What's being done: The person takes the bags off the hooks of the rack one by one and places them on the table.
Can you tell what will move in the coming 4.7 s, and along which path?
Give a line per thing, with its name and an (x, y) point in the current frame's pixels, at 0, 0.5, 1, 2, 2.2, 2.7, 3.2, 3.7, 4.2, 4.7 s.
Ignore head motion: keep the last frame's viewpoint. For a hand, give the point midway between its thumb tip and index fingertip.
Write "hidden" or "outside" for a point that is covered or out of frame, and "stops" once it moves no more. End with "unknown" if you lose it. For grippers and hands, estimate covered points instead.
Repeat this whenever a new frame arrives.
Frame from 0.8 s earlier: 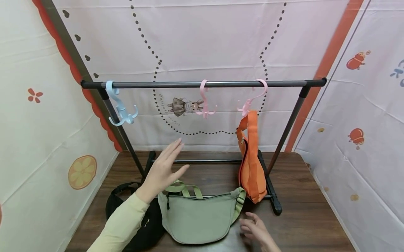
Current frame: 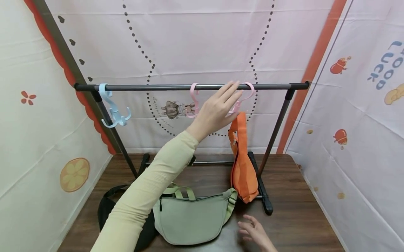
orange waist bag: (244, 172) (244, 172) (244, 172) (244, 172) (244, 172) (244, 172) (248, 165) (246, 167) (259, 180) (250, 204)
left hand: (238, 100) (253, 87) (251, 88) (250, 88) (251, 88) (251, 87) (250, 87) (249, 88) (253, 92) (229, 162)
right hand: (240, 220) (239, 226) (241, 223) (255, 146) (249, 130) (242, 120) (247, 106) (266, 100) (278, 101) (286, 108)

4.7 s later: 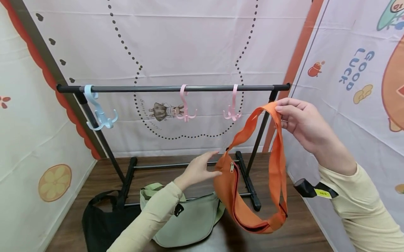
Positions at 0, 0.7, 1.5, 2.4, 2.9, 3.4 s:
orange waist bag: (240, 200) (240, 213) (232, 213) (208, 189) (202, 184) (206, 190)
left hand: (219, 161) (217, 176) (196, 172) (160, 155) (154, 154) (161, 163)
right hand: (271, 108) (263, 121) (263, 145) (254, 186) unknown

